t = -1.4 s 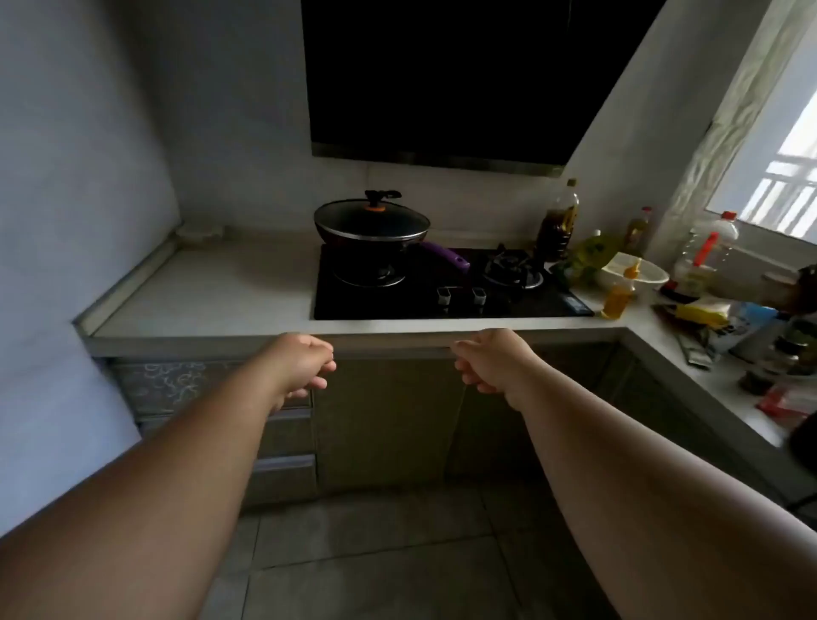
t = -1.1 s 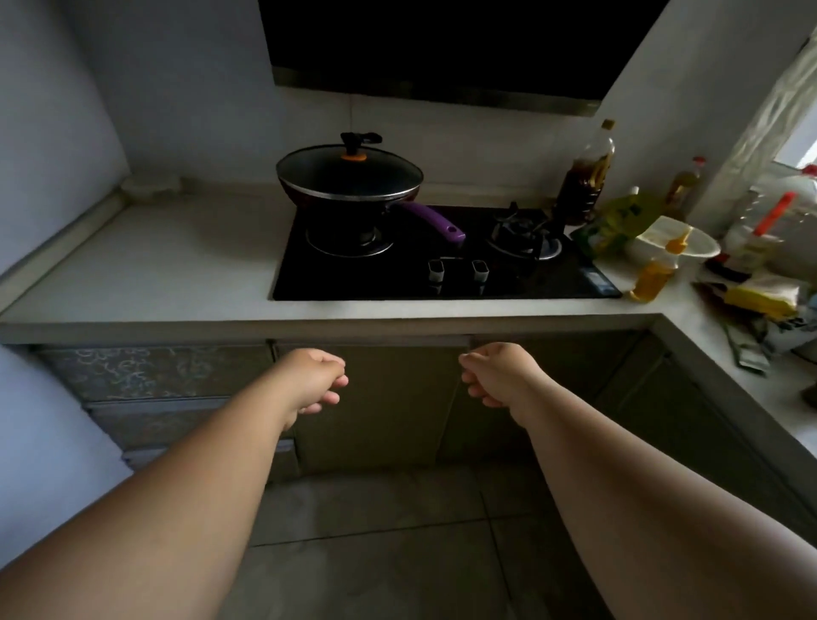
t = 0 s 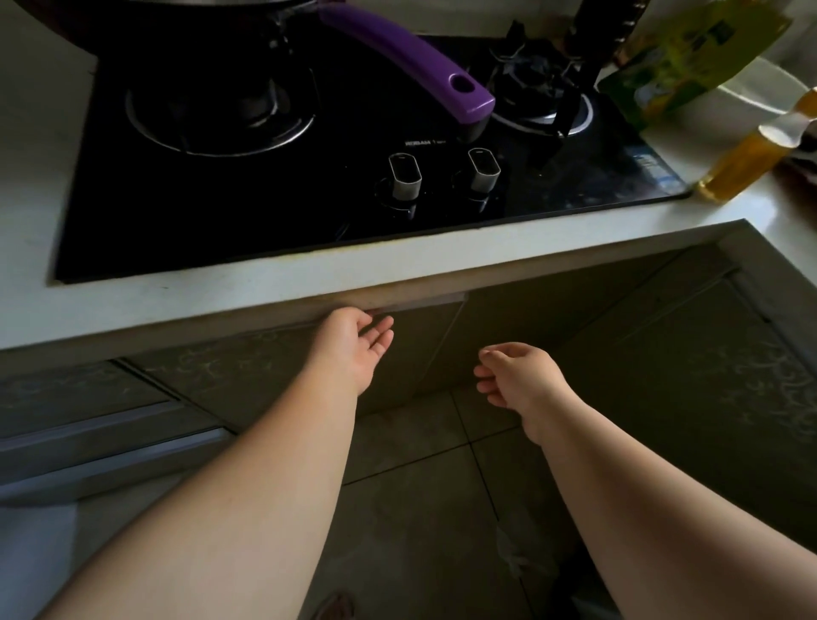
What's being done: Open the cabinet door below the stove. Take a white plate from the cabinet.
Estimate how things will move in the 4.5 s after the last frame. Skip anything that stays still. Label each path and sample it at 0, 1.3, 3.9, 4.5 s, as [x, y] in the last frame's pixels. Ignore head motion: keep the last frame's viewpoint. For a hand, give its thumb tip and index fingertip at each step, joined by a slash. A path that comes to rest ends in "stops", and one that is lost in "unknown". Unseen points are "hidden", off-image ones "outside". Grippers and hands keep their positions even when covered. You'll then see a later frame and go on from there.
olive-green cabinet door: [291, 371] [191, 597] outside outside
white plate with dark rim: hidden [309, 497] [342, 376] [329, 410]
left hand: [370, 325]/[374, 307] outside [320, 412]/[311, 408] [300, 433]/[294, 415]
right hand: [485, 352]/[477, 350] outside [365, 392]/[368, 387] [365, 409]/[364, 406]

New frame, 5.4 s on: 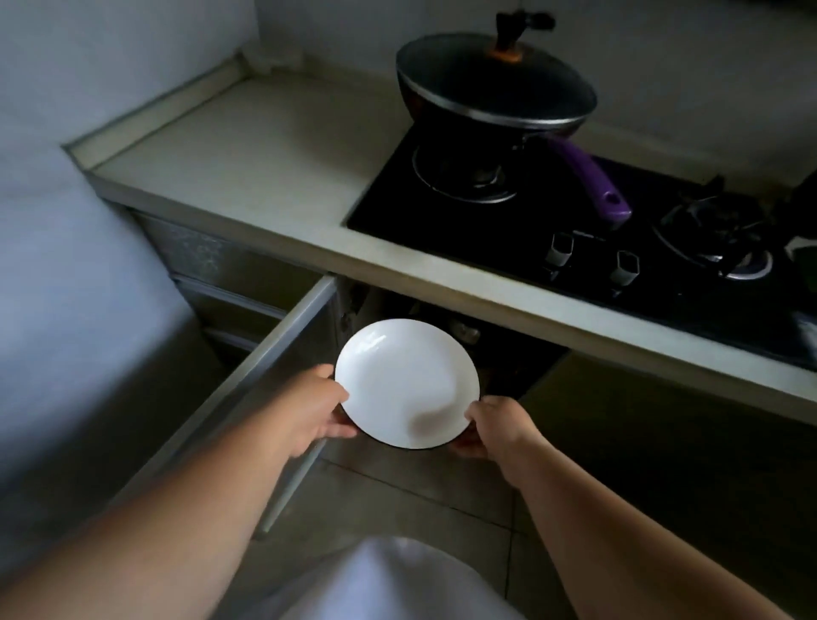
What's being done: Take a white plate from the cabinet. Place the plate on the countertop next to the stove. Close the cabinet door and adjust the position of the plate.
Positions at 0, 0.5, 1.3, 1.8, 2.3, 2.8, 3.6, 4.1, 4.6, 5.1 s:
olive-green cabinet door: [249, 403] [249, 403] [249, 403] [249, 403] [248, 409] [328, 414] [420, 403] [429, 388] [413, 402] [413, 402]
white plate with dark rim: [407, 384] [336, 250] [285, 165] [285, 166] [285, 166] [285, 166] [285, 166] [285, 166] [285, 166] [290, 175]
left hand: [344, 398]/[331, 368] [265, 268]/[275, 246] [232, 174]/[235, 167] [220, 190]/[223, 185] [211, 378]/[220, 375] [279, 455]/[294, 475] [304, 314]/[319, 310] [312, 268]/[322, 268] [271, 208]/[284, 207] [230, 141]/[233, 140]
right hand: [469, 415]/[457, 413] [401, 283]/[391, 271] [333, 199]/[321, 195] [332, 211]/[347, 205] [307, 353]/[298, 357] [292, 449]/[317, 431] [429, 365]/[435, 372] [454, 335]/[458, 333] [390, 289]/[388, 303] [350, 179]/[354, 189]

